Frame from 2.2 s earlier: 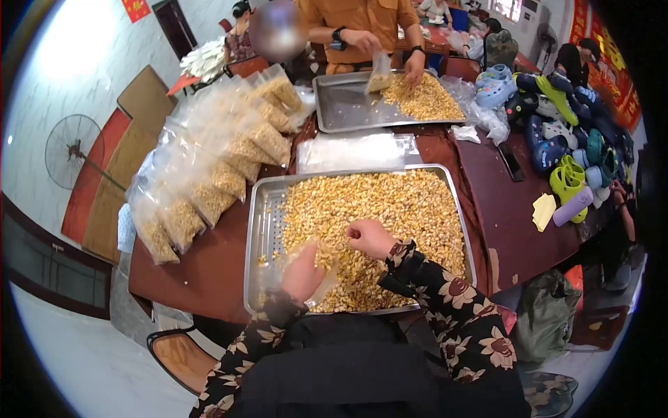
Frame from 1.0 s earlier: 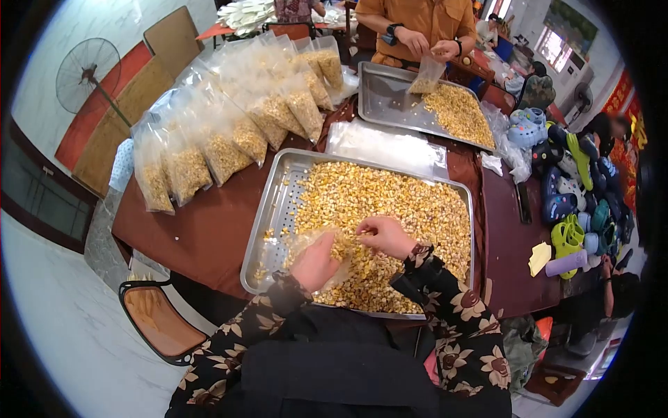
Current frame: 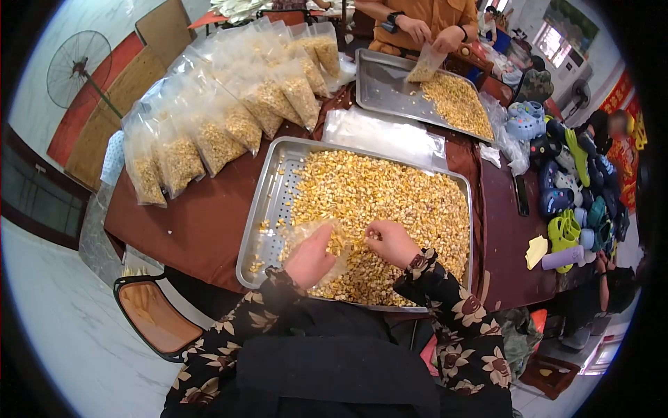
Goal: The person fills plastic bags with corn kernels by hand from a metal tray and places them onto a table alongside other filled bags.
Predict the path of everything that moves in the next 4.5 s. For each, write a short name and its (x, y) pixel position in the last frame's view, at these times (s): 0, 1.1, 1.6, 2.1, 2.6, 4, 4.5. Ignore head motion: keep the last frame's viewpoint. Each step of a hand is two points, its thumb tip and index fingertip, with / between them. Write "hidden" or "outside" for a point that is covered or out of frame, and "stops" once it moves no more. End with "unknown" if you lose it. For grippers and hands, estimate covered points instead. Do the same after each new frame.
clear plastic bag with corn kernels: (311, 249) (306, 247) (308, 248) (272, 226) (315, 234) stops
left hand: (328, 254)/(330, 228) (322, 255)/(324, 225) (316, 251)/(323, 219) (252, 235)/(268, 195) (331, 245)/(338, 212) (342, 253)/(350, 216) (344, 253)/(350, 217)
right hand: (369, 240)/(371, 234) (368, 231)/(364, 228) (338, 234)/(333, 225) (370, 237)/(367, 220) (373, 250)/(369, 237) (385, 241)/(384, 234) (373, 247)/(372, 217)

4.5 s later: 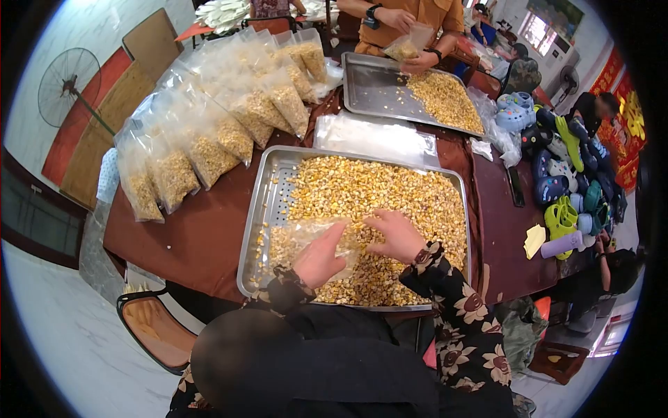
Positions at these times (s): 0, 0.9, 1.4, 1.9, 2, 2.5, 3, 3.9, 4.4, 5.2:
clear plastic bag with corn kernels: (309, 245) (307, 246) (308, 246) (307, 247) (305, 247) (308, 244) (311, 246) (303, 246) (297, 240) (293, 239)
left hand: (342, 257)/(345, 221) (340, 259)/(343, 224) (342, 259)/(345, 224) (342, 260)/(345, 224) (342, 261)/(345, 225) (341, 261)/(341, 227) (342, 261)/(341, 229) (336, 260)/(337, 223) (334, 255)/(333, 219) (327, 257)/(335, 220)
right hand: (370, 250)/(367, 220) (356, 234)/(354, 229) (386, 262)/(381, 240) (356, 248)/(352, 238) (355, 239)/(353, 225) (379, 231)/(381, 210) (375, 235)/(375, 226) (393, 229)/(394, 218) (354, 236)/(352, 228) (380, 253)/(391, 227)

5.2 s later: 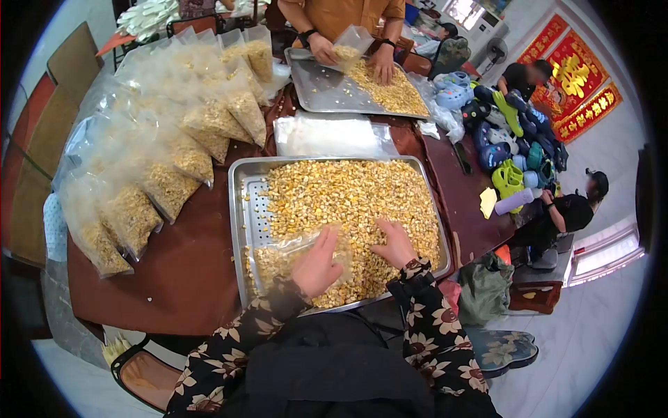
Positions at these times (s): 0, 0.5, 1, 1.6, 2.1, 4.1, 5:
clear plastic bag with corn kernels: (296, 257) (307, 260) (294, 258) (302, 266) (322, 291) (307, 253) (309, 270)
left hand: (337, 266)/(333, 228) (344, 263)/(337, 230) (331, 267)/(329, 241) (348, 268)/(340, 233) (367, 289)/(375, 262) (439, 317)/(446, 312) (273, 359)/(273, 337)
right hand: (374, 247)/(378, 221) (367, 241)/(364, 231) (369, 242)/(377, 226) (368, 237)/(366, 232) (351, 262)/(349, 250) (400, 266)/(392, 267) (351, 256)/(349, 251)

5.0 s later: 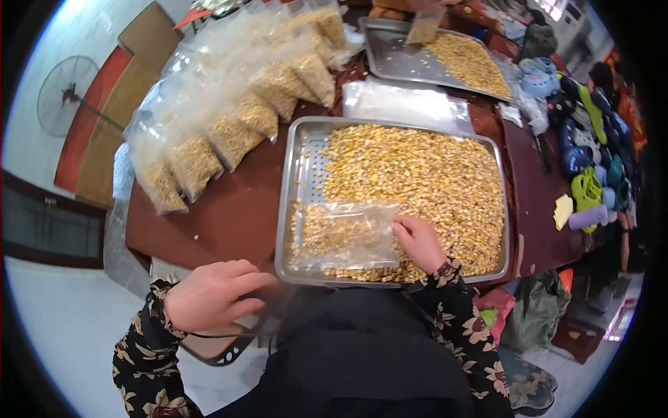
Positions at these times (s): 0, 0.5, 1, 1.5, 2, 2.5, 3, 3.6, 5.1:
clear plastic bag with corn kernels: (347, 234) (343, 235) (348, 226) (346, 221) (346, 220) (327, 221) (379, 220) (372, 216) (367, 217)
left hand: (259, 305)/(267, 283) (287, 296)/(292, 282) (394, 229)/(383, 226) (375, 230)/(380, 211) (382, 237)/(383, 197) (298, 228)/(314, 181) (373, 226)/(382, 188) (413, 232)/(410, 183) (408, 238)/(407, 190)
right hand: (393, 228)/(395, 223) (388, 237)/(391, 216) (397, 234)/(400, 209) (410, 226)/(415, 207) (386, 229)/(383, 216) (354, 239)/(353, 231) (412, 229)/(410, 205) (466, 206)/(473, 191) (457, 206)/(456, 202)

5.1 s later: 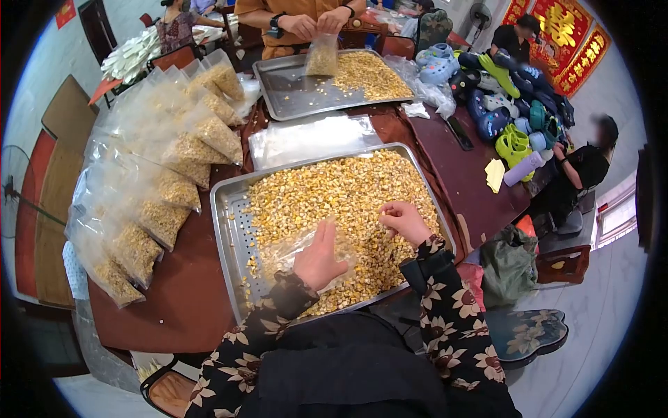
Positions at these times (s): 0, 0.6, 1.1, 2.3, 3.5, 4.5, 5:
left hand: (345, 264)/(329, 223) (346, 263)/(329, 222) (345, 267)/(335, 255) (329, 267)/(335, 264) (332, 267)/(330, 260) (323, 268)/(318, 258) (321, 265)/(319, 236)
right hand: (381, 219)/(380, 216) (362, 225)/(358, 220) (382, 155)/(385, 148) (358, 202)/(351, 215) (359, 217)/(354, 215) (381, 233)/(382, 228) (319, 262)/(314, 250)

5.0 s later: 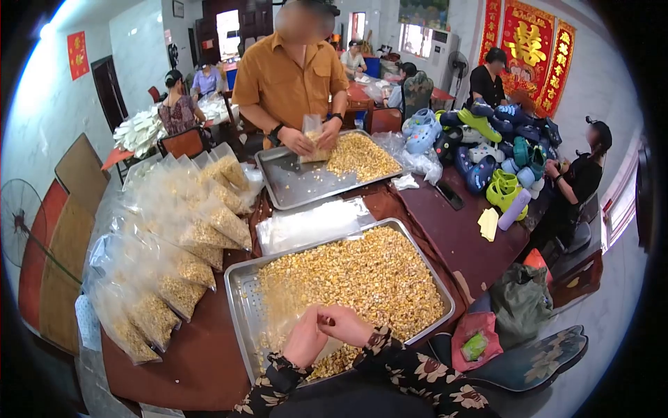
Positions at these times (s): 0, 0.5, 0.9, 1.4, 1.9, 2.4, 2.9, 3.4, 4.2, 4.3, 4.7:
clear plastic bag with corn kernels: (299, 332) (297, 339) (292, 343) (273, 349) (292, 353) (296, 362) (312, 341) (314, 333) (298, 331) stops
left hand: (323, 331)/(320, 308) (319, 340)/(320, 318) (319, 345)/(321, 340) (280, 349)/(282, 346) (291, 360)/(289, 350) (287, 374)/(283, 355) (320, 346)/(307, 328) (320, 336)/(307, 318) (322, 336)/(307, 311) (322, 337)/(308, 313) (316, 337)/(302, 313)
right hand: (321, 329)/(316, 320) (324, 334)/(319, 325) (329, 339)/(328, 325) (299, 353)/(287, 339) (314, 353)/(301, 345) (320, 352)/(303, 342) (353, 323)/(341, 317) (414, 297)/(413, 284) (347, 308)/(344, 304) (331, 317)/(326, 310) (342, 315)/(334, 293)

